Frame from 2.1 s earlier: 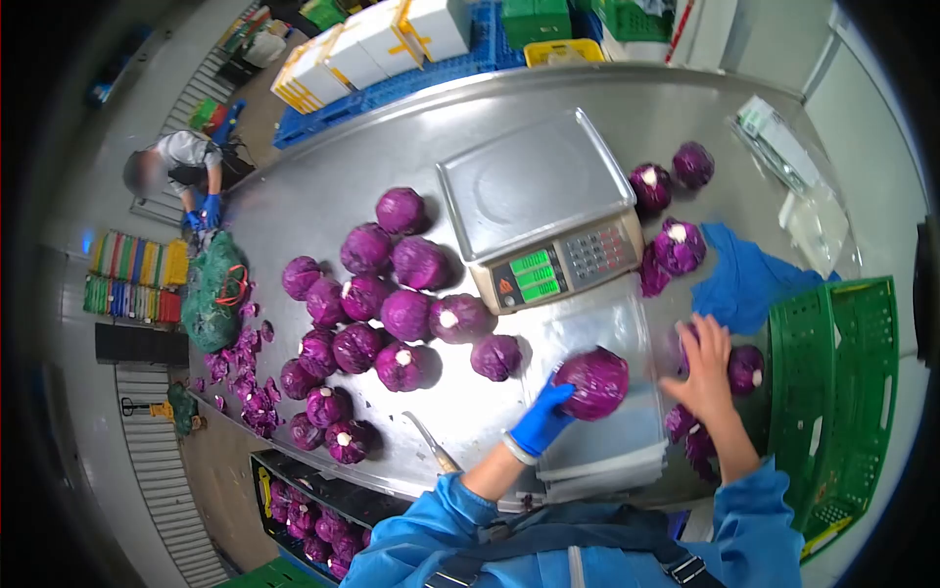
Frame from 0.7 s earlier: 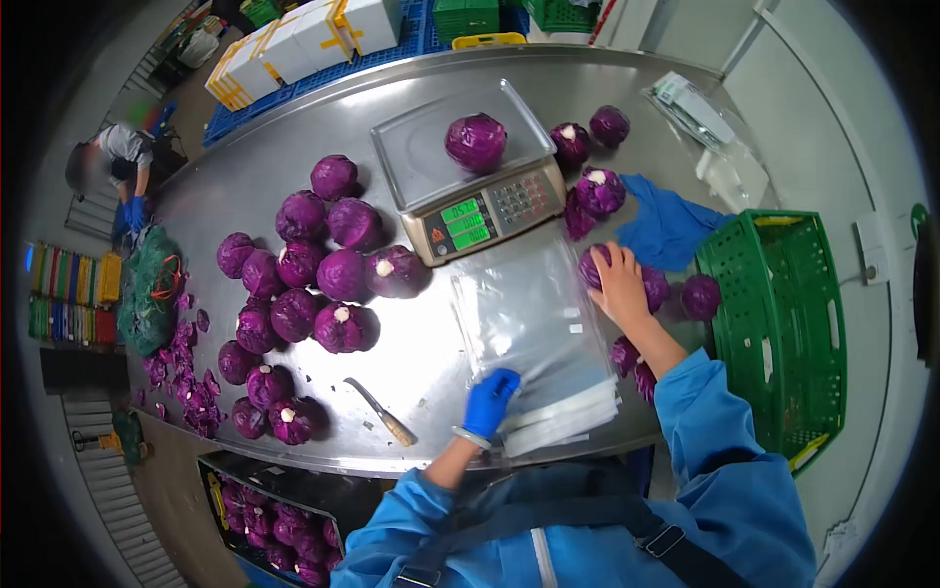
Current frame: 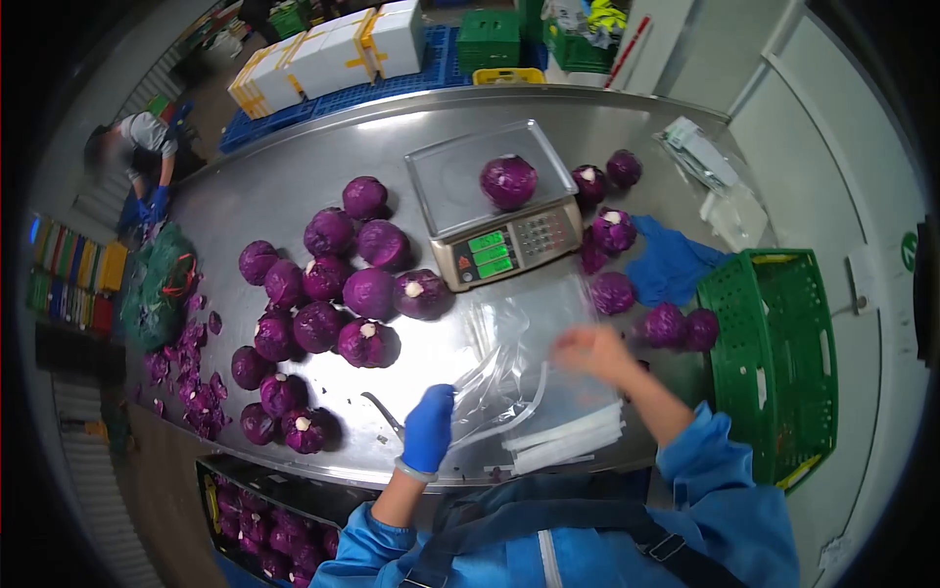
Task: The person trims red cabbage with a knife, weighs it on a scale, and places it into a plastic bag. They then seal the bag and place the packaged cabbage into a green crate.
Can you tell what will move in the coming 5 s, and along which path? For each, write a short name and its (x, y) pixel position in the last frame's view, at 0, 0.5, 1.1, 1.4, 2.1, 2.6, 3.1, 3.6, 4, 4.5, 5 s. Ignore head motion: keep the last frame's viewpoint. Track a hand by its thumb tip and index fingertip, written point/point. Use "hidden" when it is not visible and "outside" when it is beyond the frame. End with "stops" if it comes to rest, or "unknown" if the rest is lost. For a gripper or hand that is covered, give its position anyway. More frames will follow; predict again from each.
red cabbage: (508, 182) (495, 206) (502, 419) (461, 427) (461, 427) (461, 427) (461, 427) (461, 427) (478, 455) (483, 457) (681, 393)
clear plastic bag: (496, 375) (498, 360) (467, 420) (449, 433) (463, 492) (493, 506) (479, 511) (470, 483) (463, 472) (479, 464) (707, 382)
left hand: (445, 406)/(450, 401) (487, 399)/(483, 387) (493, 473)/(500, 427) (449, 482)/(472, 447) (419, 544)/(402, 526) (473, 558)/(456, 535) (456, 574)/(441, 545) (430, 524)/(446, 514) (421, 477)/(448, 482) (441, 445)/(456, 439) (665, 437)/(664, 400)
right hand: (558, 358)/(554, 346) (497, 212)/(498, 182) (502, 441)/(519, 411) (495, 433)/(504, 422) (539, 511)/(554, 517) (491, 585)/(488, 577) (671, 516)/(668, 514) (507, 475)/(513, 482) (476, 494)/(454, 472) (481, 454)/(479, 434) (742, 393)/(717, 376)

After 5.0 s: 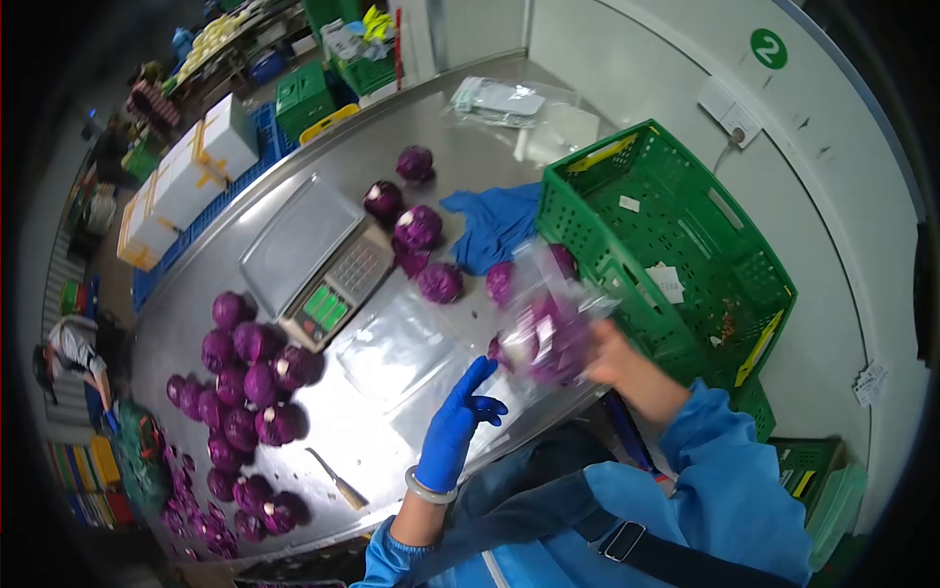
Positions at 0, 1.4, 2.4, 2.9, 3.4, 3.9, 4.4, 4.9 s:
red cabbage: (549, 341) (472, 316) (438, 422) stops
clear plastic bag: (549, 323) (486, 297) (443, 423) stops
left hand: (480, 411)/(480, 371) (431, 336)/(436, 309) (407, 442)/(378, 434) (484, 584)/(479, 577) (504, 563)/(503, 558) (487, 524)/(479, 518) (486, 517)/(481, 512) (528, 535)/(527, 532)
right hand: (585, 319)/(552, 314) (519, 295)/(479, 260) (544, 433)/(536, 424) (538, 551)/(532, 547) (541, 546)/(532, 540) (536, 462)/(526, 450) (542, 522)/(529, 516) (451, 508)/(439, 490)

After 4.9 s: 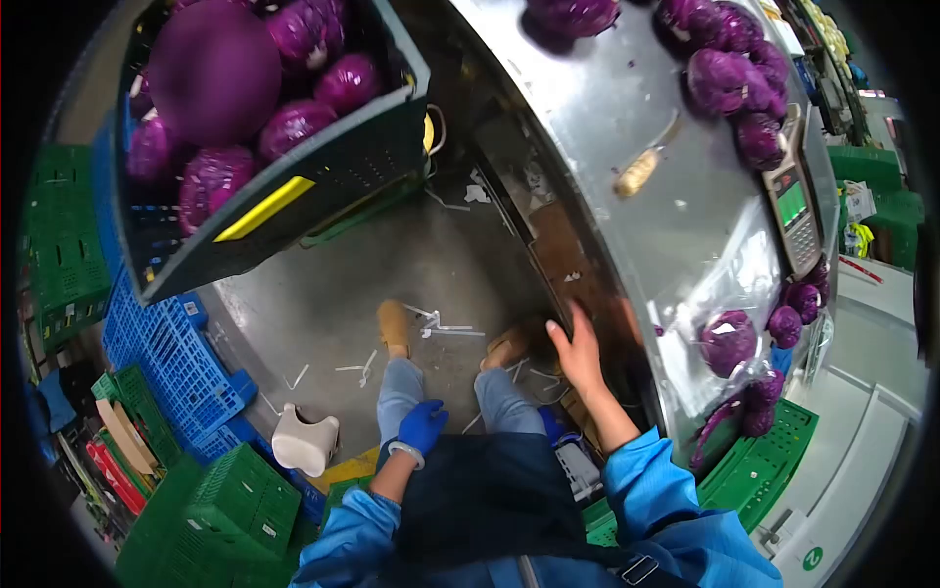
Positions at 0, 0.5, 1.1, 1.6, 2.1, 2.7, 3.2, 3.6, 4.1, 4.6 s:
large clear plastic sheet: hidden hidden hidden hidden hidden (470, 331) (783, 413) (832, 390) (841, 348) (815, 347)
left hand: (445, 413)/(440, 405) (467, 363)/(466, 354) (474, 334)/(478, 328) (479, 314)/(484, 306) (481, 318)/(489, 311) (467, 324)/(504, 312) (846, 369)/(779, 345) (864, 335)/(852, 325) (847, 352)/(843, 349) (836, 334)/(836, 331)
right hand: (551, 327)/(569, 302) (599, 214)/(628, 202) (706, 125)/(718, 122) (677, 108)/(690, 106) (613, 199)/(619, 191) (538, 476)/(528, 463) (735, 582)/(749, 572) (830, 479)/(837, 469) (844, 375)/(851, 370) (852, 413)/(851, 406)

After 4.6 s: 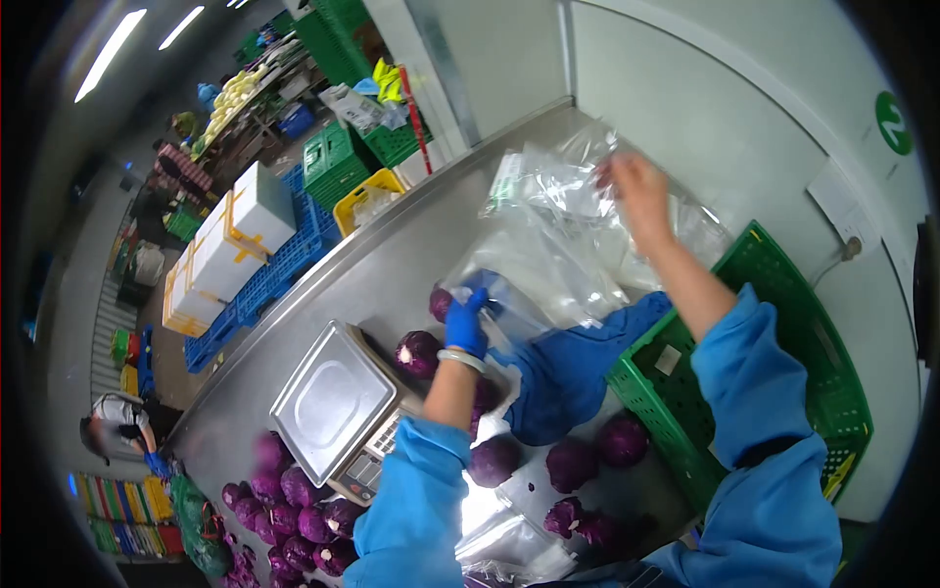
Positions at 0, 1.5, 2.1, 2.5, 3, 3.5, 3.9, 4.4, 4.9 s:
red cabbage: (493, 581) (493, 581) (493, 581) (493, 581) (493, 581) outside (754, 369) (723, 285) (721, 308)
clear plastic bag: (502, 566) (502, 566) (502, 566) (502, 566) (502, 566) outside (758, 365) (724, 306) (727, 312)
clear plastic liner: (590, 169) (773, 475) (764, 467) (767, 479) (804, 409) stops
left hand: (485, 292)/(484, 277) (716, 519)/(715, 502) (701, 513)/(701, 497) (754, 484)/(766, 462) (427, 576)/(421, 565) outside/(471, 587) (529, 545)/(533, 528) (500, 577)/(499, 571) (466, 576)/(464, 572)
right hand: (617, 166)/(605, 170) (810, 443)/(808, 435) (806, 446)/(806, 440) (794, 479)/(796, 467) outside/(541, 561) outside/(507, 576) (795, 372)/(771, 364) (745, 298)/(745, 296) (517, 586)/(500, 580)

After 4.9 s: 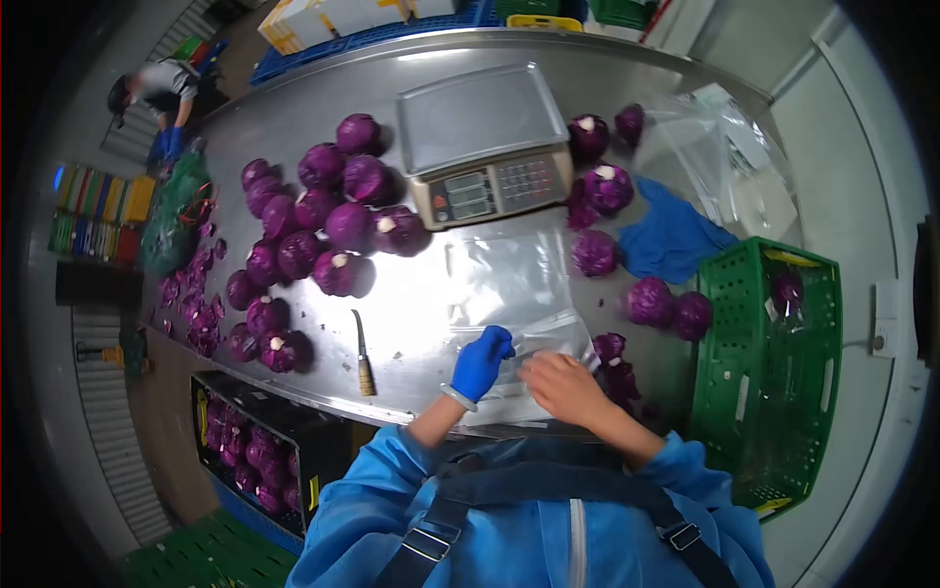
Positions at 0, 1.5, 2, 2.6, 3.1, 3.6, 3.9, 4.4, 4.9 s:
red cabbage: (366, 179) (366, 179) (376, 196) (467, 392) (455, 376) stops
clear plastic bag: (514, 316) (445, 329) (425, 326) (440, 365) (416, 373) (427, 445) (444, 461) (444, 468) (436, 466)
left hand: (502, 348)/(504, 341) (417, 378)/(426, 363) (414, 367)/(421, 348) (418, 405)/(417, 363) (408, 416)/(425, 397) (382, 471)/(362, 448) (421, 501)/(394, 475) (421, 500)/(398, 472) (417, 499)/(412, 483)
right hand: (550, 385)/(540, 367) (355, 179)/(349, 134) (357, 197)/(373, 178) (432, 381)/(456, 364) (448, 376)/(459, 366) (482, 469)/(473, 448) (512, 494)/(501, 468) (456, 552)/(456, 543) (501, 493)/(476, 481)

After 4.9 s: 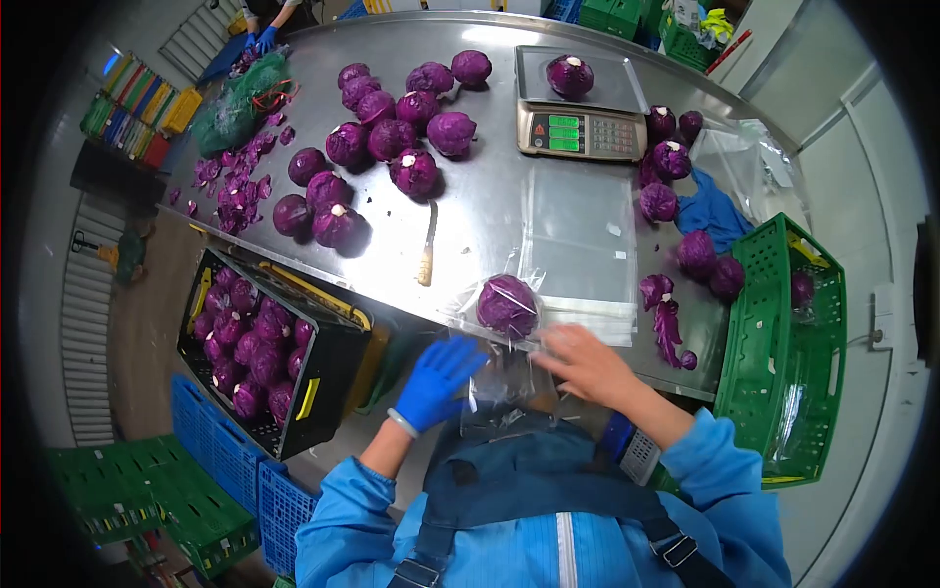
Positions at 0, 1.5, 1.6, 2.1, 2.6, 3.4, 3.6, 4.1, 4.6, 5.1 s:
red cabbage: (507, 306) (587, 270) (665, 270) (793, 288) (784, 280) stops
red cabbage with white stem: (570, 76) (570, 76) (570, 76) (570, 76) (570, 76) (570, 76) (570, 76) (555, 196) (529, 290) (501, 260)
clear plastic bag: (507, 341) (609, 261) (683, 263) (798, 284) (785, 285) stops
clear plastic bag: (580, 247) (580, 247) (580, 247) (580, 247) (587, 252) (452, 173) (484, 180) (486, 184) (517, 237) (507, 282)
left hand: (467, 388)/(476, 355) (581, 253)/(580, 245) (674, 261)/(664, 239) (594, 271)/(596, 264) (582, 264)/(585, 261) (416, 164)/(412, 157) (451, 186)/(463, 176) (494, 203)/(498, 188) (513, 292)/(545, 251) (466, 276)/(500, 248)
right hand: (569, 385)/(551, 361) (637, 265)/(628, 251) (706, 277)/(693, 257) (807, 297)/(794, 289) (769, 271)/(773, 268) (549, 125)/(557, 111) (553, 75)/(580, 53) (584, 150)/(550, 153) (537, 274)/(543, 272) (543, 277)/(554, 275)

